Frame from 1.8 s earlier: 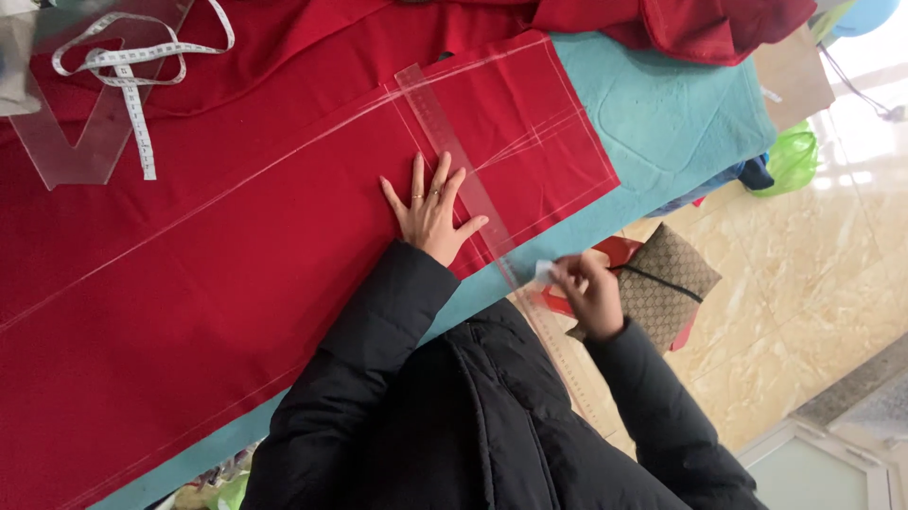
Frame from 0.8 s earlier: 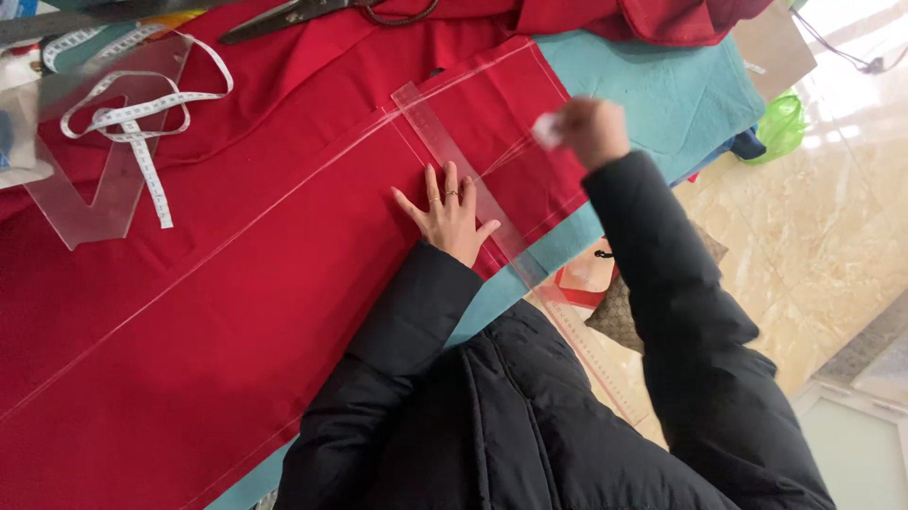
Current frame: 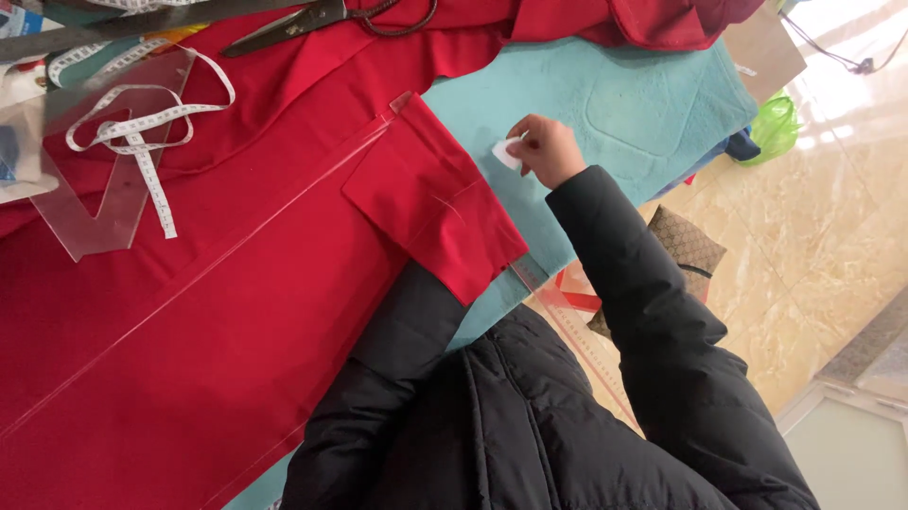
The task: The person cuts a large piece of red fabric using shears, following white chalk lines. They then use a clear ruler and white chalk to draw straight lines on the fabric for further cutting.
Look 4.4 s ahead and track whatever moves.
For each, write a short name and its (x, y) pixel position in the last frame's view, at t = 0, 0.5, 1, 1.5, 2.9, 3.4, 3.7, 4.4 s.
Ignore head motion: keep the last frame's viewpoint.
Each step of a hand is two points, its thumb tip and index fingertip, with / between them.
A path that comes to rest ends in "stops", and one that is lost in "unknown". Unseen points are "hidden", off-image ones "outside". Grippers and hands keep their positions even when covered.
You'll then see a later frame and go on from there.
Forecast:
clear straight ruler: (521, 262) (520, 259) (513, 259) (533, 123) (552, 102) stops
white tailor's chalk: (506, 152) (507, 194) (532, 319) (598, 191) (595, 107) (588, 114) (560, 150) (586, 128)
chalk-marked red fabric piece: (277, 305) (277, 305) (286, 294) (319, 295) (300, 315) (255, 244) (233, 298) (283, 330)
left hand: (494, 198)/(474, 177) (516, 205)/(503, 172) (558, 224)/(557, 184) (490, 220)/(471, 181) (287, 261)/(261, 240) (72, 311)/(50, 293) unknown
right hand: (506, 150)/(506, 141) (506, 200)/(507, 193) (538, 319)/(544, 317) (602, 191)/(614, 191) (532, 133)/(545, 134) (584, 67)/(548, 26) (543, 182)/(507, 160) (501, 270)/(487, 270)

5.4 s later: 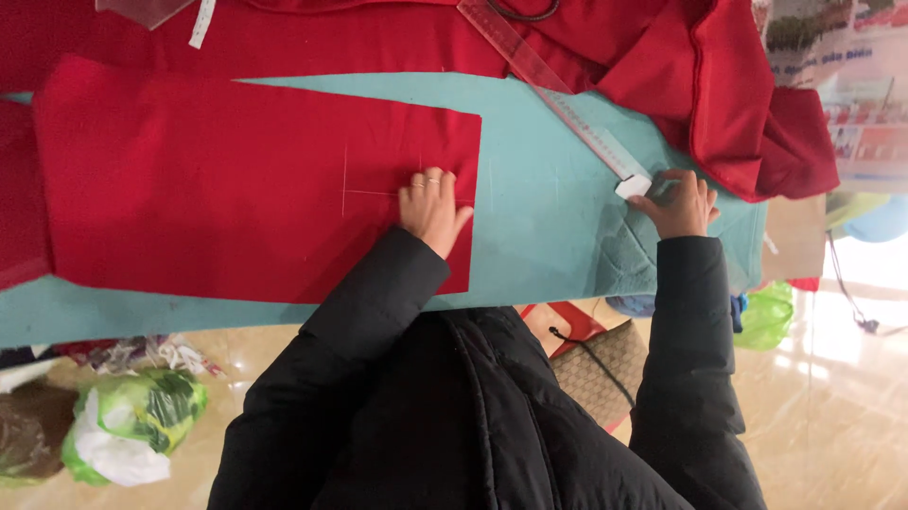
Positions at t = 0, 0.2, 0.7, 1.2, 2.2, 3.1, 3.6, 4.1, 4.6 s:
clear straight ruler: (579, 125) (579, 124) (574, 121) (576, 140) (420, 208) stops
white tailor's chalk: (633, 186) (632, 184) (637, 181) (622, 186) (490, 204) (492, 195) (344, 164) (397, 185) (525, 199)
left hand: (470, 214)/(449, 178) (490, 226)/(477, 199) (519, 270)/(517, 241) (470, 296)/(467, 274) (401, 247)/(373, 198) (413, 235)/(382, 199) (435, 246)/(408, 203) (433, 247)/(410, 203) (428, 242)/(411, 201)
right hand: (628, 202)/(664, 177) (629, 198)/(660, 176) (632, 192)/(654, 165) (632, 182)/(641, 178) (503, 199)/(513, 201) (505, 195)/(516, 197) (361, 174)/(356, 154) (413, 188)/(406, 186) (533, 201)/(540, 197)

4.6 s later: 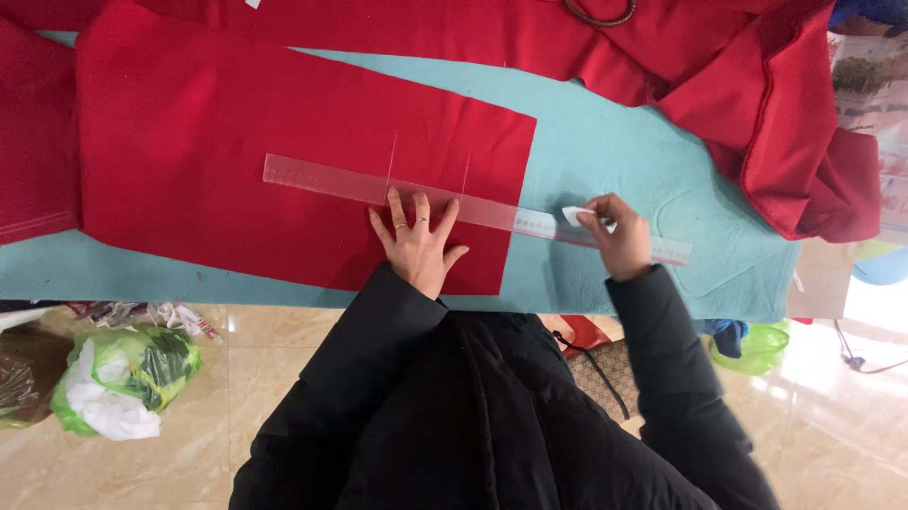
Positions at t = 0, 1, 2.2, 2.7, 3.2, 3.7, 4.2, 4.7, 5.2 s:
clear straight ruler: (477, 211) (439, 160) (446, 168) stops
white tailor's chalk: (577, 215) (585, 211) (583, 219) (582, 217) (581, 217) (504, 210) (462, 218) (464, 188) (584, 213)
left hand: (466, 244)/(456, 200) (412, 188)/(409, 148) (435, 173)/(431, 164) (441, 172)/(442, 166) (454, 179)/(450, 167) (449, 178)/(472, 168) stops
right hand: (577, 214)/(585, 211) (592, 208)/(599, 214) (590, 213)/(593, 219) (588, 211)/(593, 216) (589, 209)/(593, 215) (502, 212)/(505, 207) (464, 230)/(464, 229) (458, 200)/(462, 204) (577, 211)/(582, 206)

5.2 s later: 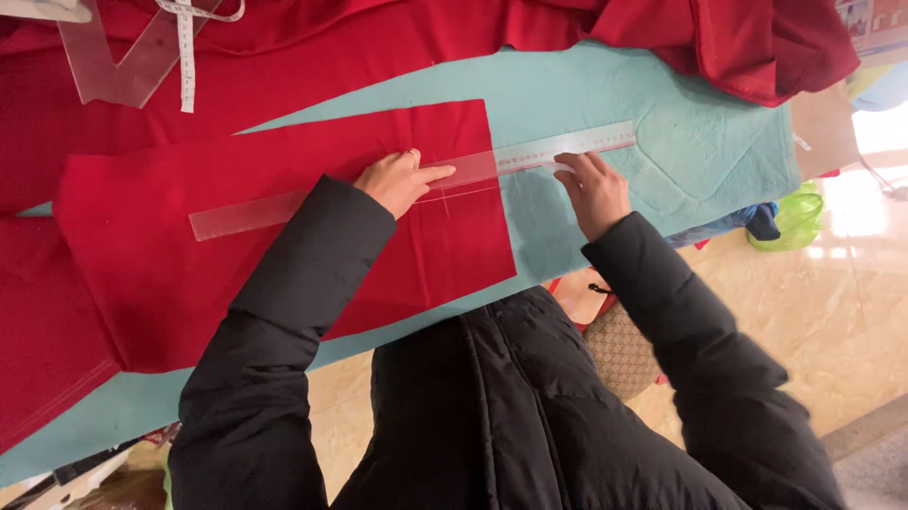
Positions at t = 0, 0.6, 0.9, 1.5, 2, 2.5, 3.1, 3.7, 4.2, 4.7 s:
clear straight ruler: (417, 178) (414, 184) (414, 184) (413, 182) (412, 181) (415, 180) (416, 180) (410, 228) stops
white tailor's chalk: (563, 167) (554, 155) (556, 156) (552, 153) (550, 151) (389, 211) (504, 161) (563, 205) stops
left hand: (424, 186)/(447, 168) (358, 205)/(358, 189) (360, 203)/(357, 189) (360, 204)/(355, 189) (369, 199)/(388, 183) (371, 200)/(414, 174) (373, 199)/(414, 175) (429, 263)/(410, 219) (440, 262)/(428, 222) (444, 258)/(426, 220)
right hand: (556, 168)/(559, 161) (558, 155)/(568, 155) (557, 155)/(568, 154) (555, 151)/(564, 149) (552, 150)/(563, 148) (396, 222)/(393, 218) (516, 173)/(503, 163) (567, 199)/(570, 181) (566, 207)/(572, 208) (565, 205)/(573, 207)

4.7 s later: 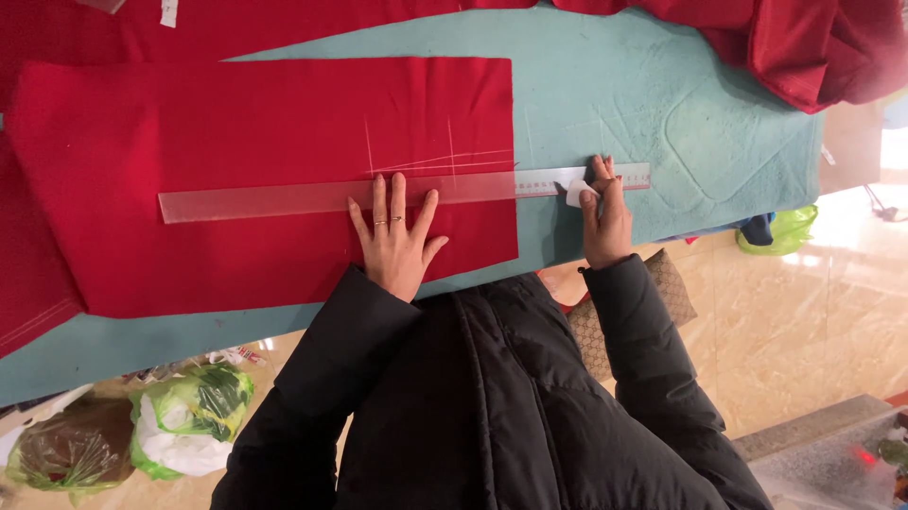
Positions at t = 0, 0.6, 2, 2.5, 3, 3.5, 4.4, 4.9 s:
white tailor's chalk: (580, 193) (579, 193) (563, 166) (585, 185) (580, 193) (580, 187) (470, 166) (392, 168)
left hand: (448, 233)/(435, 190) (447, 232)/(435, 192) (487, 233)/(473, 195) (439, 230)/(420, 192) (436, 230)/(416, 189) (442, 235)/(420, 188) (448, 241)/(431, 190) (451, 234)/(427, 191)
right hand: (583, 192)/(590, 195) (582, 190)/(589, 193) (555, 162)/(557, 162) (597, 176)/(599, 178) (592, 186)/(593, 188) (592, 182)/(593, 185) (478, 159)/(485, 155) (394, 165)/(387, 160)

